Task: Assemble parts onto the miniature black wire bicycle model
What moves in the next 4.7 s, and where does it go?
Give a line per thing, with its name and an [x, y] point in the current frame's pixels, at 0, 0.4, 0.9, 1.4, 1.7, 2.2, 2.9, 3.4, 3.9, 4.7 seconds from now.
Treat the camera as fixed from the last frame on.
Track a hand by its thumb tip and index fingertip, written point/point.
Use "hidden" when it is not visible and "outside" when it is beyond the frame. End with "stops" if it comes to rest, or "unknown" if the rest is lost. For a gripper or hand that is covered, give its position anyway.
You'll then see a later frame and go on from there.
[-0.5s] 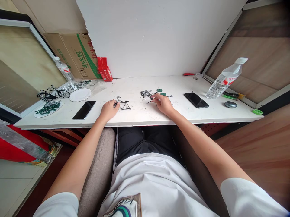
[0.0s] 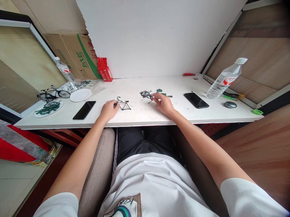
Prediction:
small thin black bicycle part: [151, 101] [153, 101] [153, 99] [154, 101] [151, 101] [143, 108] [142, 106] [141, 106] [138, 106] [138, 110]
left hand: [119, 104]/[118, 106] [119, 103]/[118, 106] [119, 104]/[118, 106] [119, 104]/[118, 106] [120, 103]/[116, 105] [138, 108]/[136, 98] [142, 109]/[140, 106] [142, 109]/[141, 110] stops
right hand: [154, 99]/[151, 97] [156, 98]/[152, 98] [157, 99]/[153, 99] [154, 99]/[152, 98] [152, 98]/[149, 97] [145, 106]/[142, 98] [146, 104]/[143, 99] [145, 103]/[141, 103] [148, 108]/[144, 109] [146, 108]/[145, 110]

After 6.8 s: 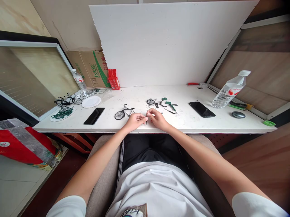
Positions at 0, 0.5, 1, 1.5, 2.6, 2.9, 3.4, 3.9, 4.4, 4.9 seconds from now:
small thin screwdriver: [169, 112] [169, 112] [169, 112] [169, 112] [168, 108] [168, 107] [152, 110] [150, 112] stops
right hand: [148, 114]/[147, 116] [147, 114]/[147, 116] [146, 115]/[146, 117] [146, 116]/[146, 119] [167, 111]/[169, 111] [168, 108]/[169, 112] [153, 109]/[152, 109] [151, 112]/[150, 110] stops

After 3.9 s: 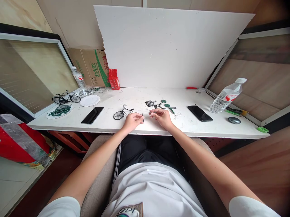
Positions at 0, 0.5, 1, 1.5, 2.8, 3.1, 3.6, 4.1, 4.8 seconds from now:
small thin screwdriver: [149, 113] [149, 113] [149, 114] [149, 115] [149, 115] [162, 109] [165, 111] hidden hidden
right hand: [150, 113]/[150, 112] [150, 114]/[149, 113] [150, 113]/[149, 114] [150, 112]/[152, 118] [152, 111]/[154, 120] [160, 107]/[161, 110] [164, 111]/[164, 111] [157, 114]/[156, 114] [157, 114]/[157, 116]

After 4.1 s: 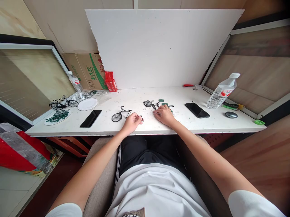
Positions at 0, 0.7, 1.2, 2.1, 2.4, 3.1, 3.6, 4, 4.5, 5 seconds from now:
right hand: [155, 113]/[154, 114] [155, 113]/[155, 116] [148, 114]/[147, 116] [146, 116]/[147, 118] [147, 116]/[147, 118] [148, 117]/[146, 120] stops

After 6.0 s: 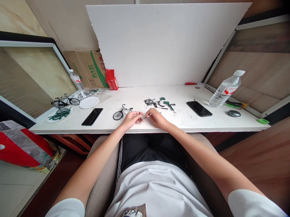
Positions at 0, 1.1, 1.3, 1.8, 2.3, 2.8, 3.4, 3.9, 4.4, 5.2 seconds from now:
small thin screwdriver: [164, 108] [164, 108] [164, 108] [164, 108] [164, 108] [165, 108] [155, 107] [148, 112] stops
left hand: [142, 115]/[143, 115] [145, 118]/[145, 116] [145, 119]/[146, 117] [148, 123]/[147, 123] [148, 120]/[146, 120] [146, 117]/[144, 118] [146, 117]/[143, 117] stops
right hand: [148, 115]/[147, 118] [148, 115]/[147, 117] [150, 114]/[148, 116] [148, 117]/[146, 120] [149, 112]/[145, 113] [166, 106]/[164, 106] [158, 107]/[155, 107] [151, 111]/[149, 112] stops

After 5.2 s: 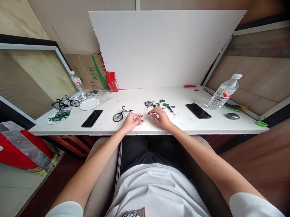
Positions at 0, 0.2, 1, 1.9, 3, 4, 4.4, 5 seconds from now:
small thin screwdriver: [148, 114] [148, 115] [147, 114] [148, 115] [148, 116] [148, 115] [149, 116] [154, 118]
left hand: [145, 118]/[142, 117] [145, 118]/[142, 118] [144, 118]/[142, 117] [146, 119]/[143, 118] [145, 119]/[143, 119] [146, 119]/[143, 118] [145, 118]/[143, 117] [139, 115]/[138, 114]

